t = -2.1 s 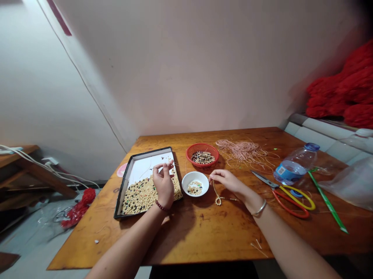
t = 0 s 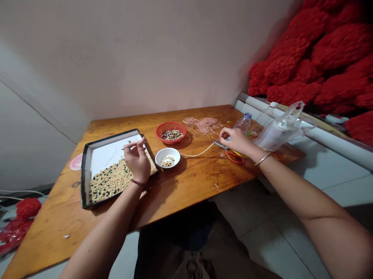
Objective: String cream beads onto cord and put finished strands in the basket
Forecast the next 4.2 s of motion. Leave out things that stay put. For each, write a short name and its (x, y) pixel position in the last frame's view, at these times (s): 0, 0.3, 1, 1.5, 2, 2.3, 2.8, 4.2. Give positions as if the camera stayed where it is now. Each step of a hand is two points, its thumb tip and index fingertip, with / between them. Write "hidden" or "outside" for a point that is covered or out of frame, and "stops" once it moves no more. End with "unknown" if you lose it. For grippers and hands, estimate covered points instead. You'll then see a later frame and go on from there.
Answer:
left hand: (140, 144)/(139, 144) (144, 144)/(142, 144) (159, 153)/(157, 151) (160, 183)/(157, 181) (140, 199)/(136, 198) (145, 199)/(144, 198) (150, 202)/(150, 198) (160, 226)/(165, 211)
right hand: (221, 139)/(220, 139) (219, 138)/(219, 136) (220, 140)/(217, 139) (222, 149)/(219, 149) (227, 150)/(224, 150) (224, 153)/(221, 149) (157, 199)/(155, 199) (180, 193)/(180, 174)

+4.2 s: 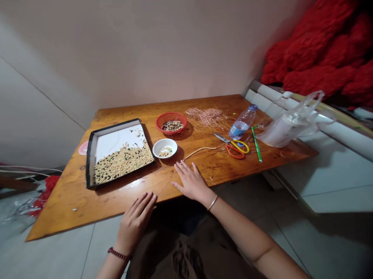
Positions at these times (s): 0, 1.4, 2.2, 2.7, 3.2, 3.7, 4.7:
cream bead strand on cord: (200, 149) (201, 161) (201, 161) stops
scissors with orange and yellow handles: (230, 144) (230, 145) (231, 133) (207, 203) (196, 211) (187, 204) (185, 199)
left hand: (152, 210)/(157, 198) (109, 216)/(105, 211) (113, 217)/(111, 214) (108, 224)/(107, 225) (99, 231)/(99, 232) (87, 235)/(88, 234) (87, 247)/(87, 245)
right hand: (173, 183)/(174, 165) (228, 143)/(228, 138) (232, 137)/(237, 137) (217, 204)/(216, 212) (200, 199)/(204, 220) (192, 186)/(194, 211) (188, 184)/(196, 204)

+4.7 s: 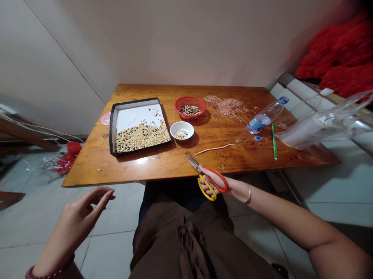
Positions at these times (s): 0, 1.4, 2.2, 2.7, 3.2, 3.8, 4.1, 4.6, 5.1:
scissors with orange and yellow handles: (202, 173) (196, 172) (197, 171) (198, 170) (198, 169) (204, 183) (222, 183) (243, 162) (243, 123)
thin cord offcut: hidden hidden hidden hidden (126, 199) (124, 130) hidden hidden hidden
left hand: (112, 197)/(110, 196) (109, 209)/(108, 208) (105, 206)/(104, 204) (105, 205)/(104, 205) (103, 201)/(101, 202) (104, 125)/(104, 121) (119, 150)/(116, 149) (98, 156)/(90, 153) (108, 203)/(112, 193)
right hand: (200, 165)/(205, 183) (197, 162)/(198, 183) (198, 162)/(198, 183) (199, 162)/(200, 183) (199, 163)/(200, 183) (205, 178)/(205, 200) (223, 181)/(223, 203) (245, 163)/(239, 178) (236, 122)/(244, 129)

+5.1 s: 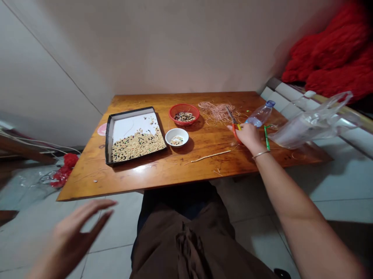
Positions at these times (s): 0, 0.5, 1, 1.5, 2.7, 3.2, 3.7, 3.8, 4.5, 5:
cream bead strand on cord: (211, 156) (211, 156) (211, 156) (211, 156) (197, 159) (195, 160) (195, 158) (195, 159) (198, 158) (199, 157)
scissors with orange and yellow handles: (235, 127) (214, 129) (214, 127) (214, 127) (214, 123) (282, 153) (258, 170) (254, 167) stops
left hand: (104, 215)/(108, 205) (165, 222)/(167, 226) (213, 197)/(215, 200) (213, 175)/(214, 177) (231, 146)/(229, 146) (235, 148)/(232, 150) (236, 149)/(235, 150) (235, 148)/(235, 146) (234, 143)/(231, 145) (238, 150)/(235, 152)
right hand: (229, 126)/(237, 133) (213, 131)/(216, 132) (239, 131)/(238, 130) (242, 141)/(240, 142) (217, 126)/(220, 126) (274, 158)/(279, 165) (258, 167)/(259, 182) (255, 163)/(255, 177) (253, 159)/(255, 174) (253, 159)/(255, 174)

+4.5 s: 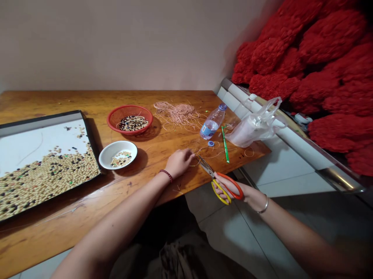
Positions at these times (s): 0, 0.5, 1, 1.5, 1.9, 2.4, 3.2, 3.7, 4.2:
left hand: (194, 155)/(192, 157) (200, 162)/(197, 165) stops

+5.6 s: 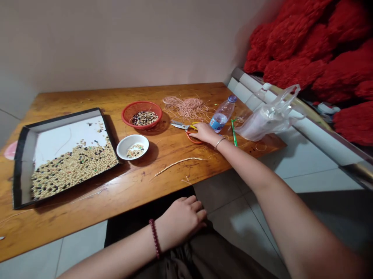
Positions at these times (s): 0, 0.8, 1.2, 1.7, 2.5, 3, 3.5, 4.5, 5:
cream bead strand on cord: (178, 162) (179, 161) (178, 160) (177, 168) (136, 140) (136, 150) stops
left hand: (205, 227)/(201, 221) (151, 181)/(150, 184) (148, 178)/(148, 181) (155, 172)/(155, 171) (112, 147)/(118, 144) (117, 148)/(117, 145) (117, 148)/(122, 144) stops
right hand: (190, 134)/(192, 130) (208, 162)/(205, 160) (206, 159)/(204, 160) (194, 155)/(192, 153) (120, 128)/(124, 127) (121, 146)/(124, 145) (120, 148)/(123, 147) (123, 142)/(126, 144) (121, 147)/(124, 147)

